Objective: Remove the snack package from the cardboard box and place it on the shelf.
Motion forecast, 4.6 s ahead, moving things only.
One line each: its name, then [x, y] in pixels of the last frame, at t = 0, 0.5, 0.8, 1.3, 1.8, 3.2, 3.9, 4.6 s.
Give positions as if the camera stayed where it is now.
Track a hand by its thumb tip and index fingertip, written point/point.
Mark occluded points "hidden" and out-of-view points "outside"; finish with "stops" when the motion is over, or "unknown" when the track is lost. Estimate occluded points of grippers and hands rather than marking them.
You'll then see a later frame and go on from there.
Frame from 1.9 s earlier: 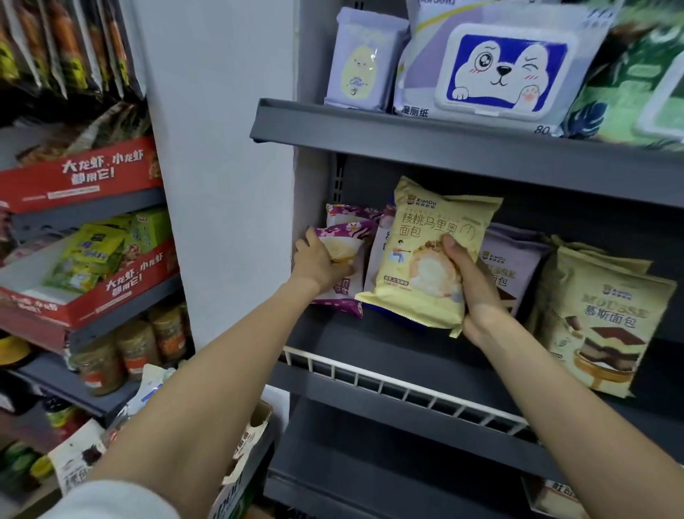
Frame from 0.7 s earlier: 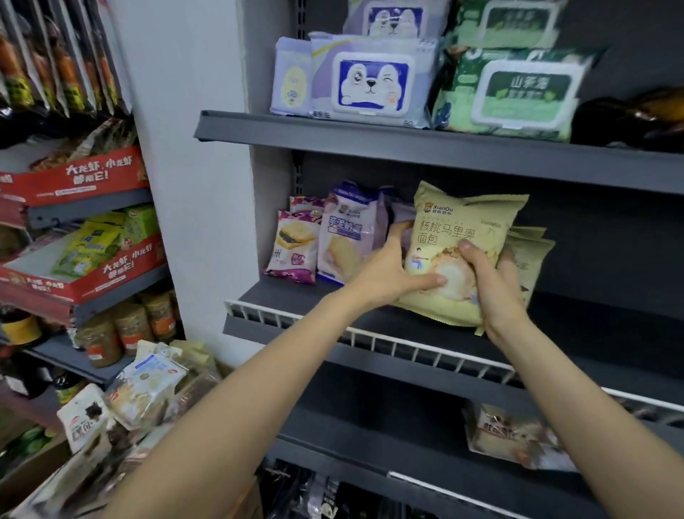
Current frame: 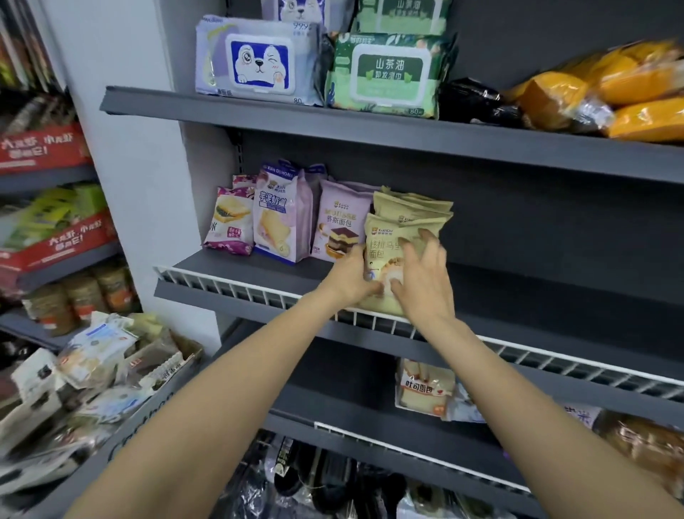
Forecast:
white and blue blueberry bread pack: hidden outside outside outside outside [99, 365] [270, 234] [286, 205]
lilac mousse bread pack: hidden outside outside outside outside outside [174, 221] [218, 215]
left hand: [381, 286]/[369, 252] [137, 371]/[137, 373] outside outside outside outside [153, 215]/[158, 223] [225, 250]/[237, 241]
right hand: [395, 277]/[404, 237] [153, 369]/[144, 369] outside outside outside [51, 385]/outside [254, 231]/[259, 226] [274, 198]/[272, 201]

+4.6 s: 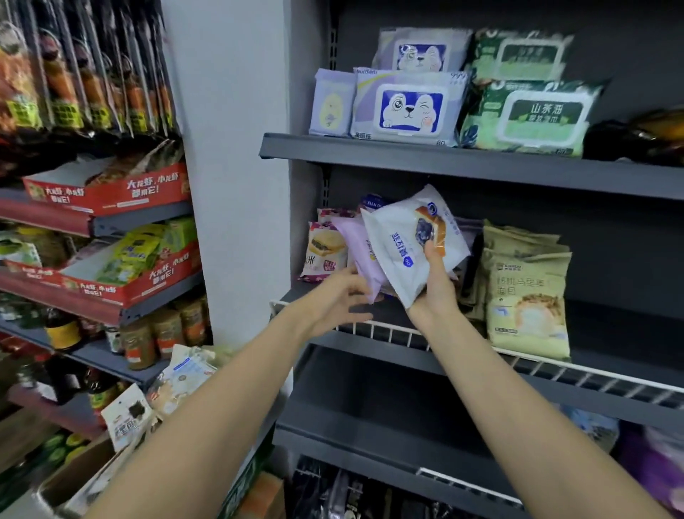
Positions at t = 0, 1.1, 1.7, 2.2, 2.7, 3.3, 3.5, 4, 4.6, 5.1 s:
white and blue blueberry bread pack: [415, 242] [510, 245] [520, 247] [498, 254] [623, 269] [639, 272] [609, 275] [588, 273] [625, 279] hidden
lilac mousse bread pack: [359, 253] [421, 245] [442, 261] stops
left hand: [376, 289]/[382, 279] [408, 239]/[398, 239] [418, 254]/[403, 224] [476, 213]/[460, 221] [587, 254]/[535, 258] [629, 285]/[573, 252] [614, 286]/[567, 269] [577, 283]/[557, 260] [599, 251]/[583, 246] [253, 460]/[248, 454]
right hand: [421, 237]/[405, 238] [526, 232]/[521, 244] [530, 235]/[532, 237] [512, 237]/[503, 247] [635, 275]/[627, 268] [629, 255]/[625, 233] [596, 252]/[585, 239] [587, 260]/[573, 234] [612, 249]/[594, 240] [304, 454]/[288, 455]

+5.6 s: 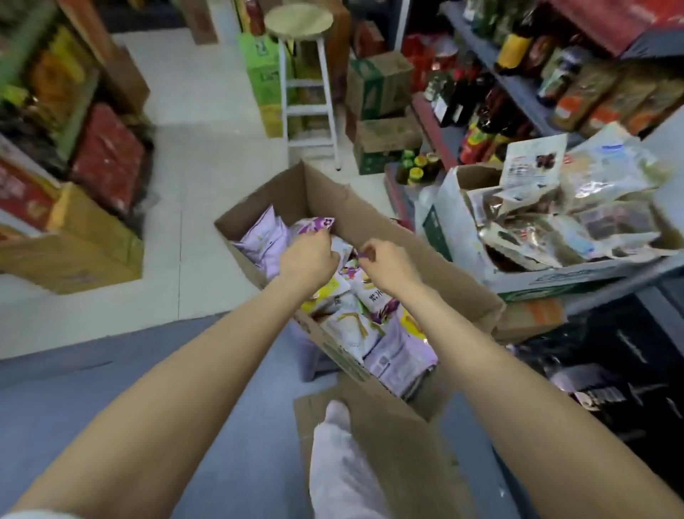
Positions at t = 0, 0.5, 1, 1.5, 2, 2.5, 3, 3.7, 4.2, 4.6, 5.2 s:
white and magenta purple-rice bread pack: [372, 291] [353, 267] [356, 257] [405, 192] outside hidden hidden hidden hidden hidden hidden
white and magenta purple-rice bread pack: [311, 228] [312, 230] [327, 222] [362, 222] outside outside outside outside outside outside outside
left hand: [329, 251]/[322, 248] [314, 230]/[313, 223] [322, 220]/[318, 214] [399, 144]/[389, 146] outside outside outside outside outside outside outside/[683, 132]
right hand: [362, 261]/[361, 258] [343, 284]/[365, 259] [352, 263]/[364, 235] [409, 166]/[453, 175] outside outside outside outside outside outside outside

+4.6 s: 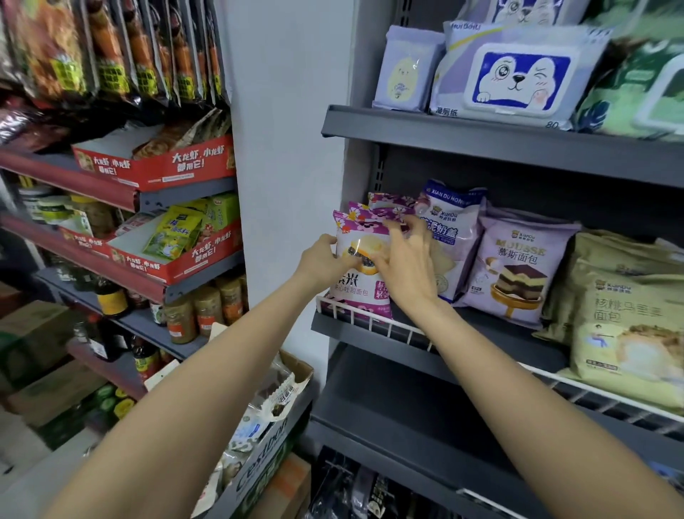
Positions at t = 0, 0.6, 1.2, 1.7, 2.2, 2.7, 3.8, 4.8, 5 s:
lilac mousse bread pack: outside outside outside outside outside outside [553, 304] [581, 295] [581, 295]
lilac mousse bread pack: outside outside outside outside outside outside [510, 357] [512, 283] [514, 286]
left hand: [362, 256]/[339, 238] [158, 419]/[151, 416] outside outside outside outside [483, 225]/[480, 226] [496, 184]/[517, 186] [481, 192]/[466, 191]
right hand: [373, 250]/[387, 218] [184, 433]/[177, 428] outside outside outside [111, 449]/[102, 469] [568, 272]/[626, 230] [520, 250]/[479, 269] [512, 253]/[504, 260]

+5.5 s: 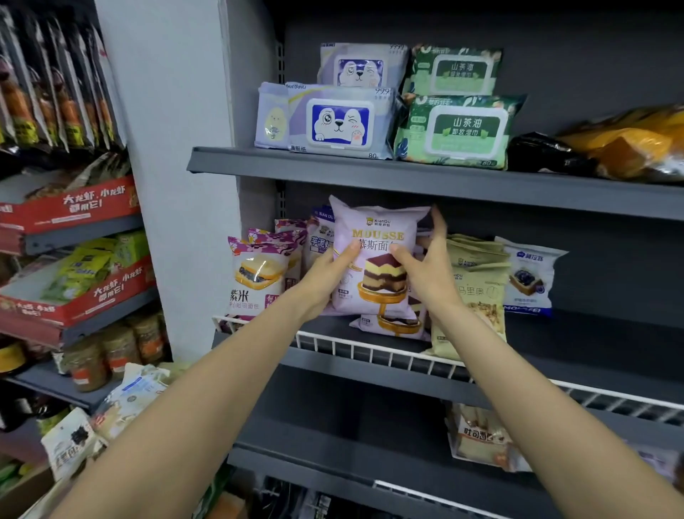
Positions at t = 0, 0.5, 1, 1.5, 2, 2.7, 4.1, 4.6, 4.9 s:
lilac mousse bread pack: [376, 259] [390, 302] stops
lilac mousse bread pack: outside outside outside outside outside outside [303, 323] [321, 256] [319, 261]
white and gold toast sandwich pack: outside outside outside outside outside outside [209, 287] [243, 265] [242, 267]
left hand: [359, 244]/[371, 252] [376, 288]/[372, 293] [305, 329]/[304, 318] outside outside outside [189, 303]/[190, 266] [227, 248]/[225, 243] [222, 252]/[224, 245]
right hand: [391, 245]/[427, 207] [385, 304]/[409, 259] [339, 340]/[330, 322] outside outside outside [325, 288]/[332, 283] [340, 235]/[326, 210] [332, 224]/[335, 208]

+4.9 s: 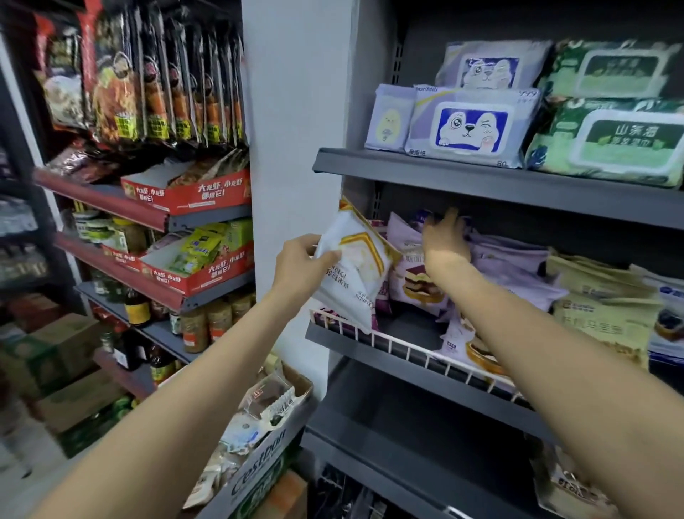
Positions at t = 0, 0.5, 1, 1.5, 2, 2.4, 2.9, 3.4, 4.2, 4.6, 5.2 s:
lilac mousse bread pack: [417, 268] [422, 290] [431, 289] [431, 289] [431, 289] [431, 289] [431, 289] [431, 289] hidden hidden hidden
white and gold toast sandwich pack: [354, 268] [351, 274] [495, 290] outside outside outside outside hidden hidden hidden hidden
left hand: [335, 250]/[336, 244] [333, 259]/[334, 251] [444, 243]/[463, 259] outside outside/[660, 279] [682, 323]/[657, 280] [644, 298]/[627, 288] [168, 497]/[167, 514] outside outside outside
right hand: [439, 232]/[442, 215] [420, 257]/[419, 235] [547, 272]/[545, 283] outside outside outside outside/[660, 288] [215, 508]/[209, 499] outside outside outside

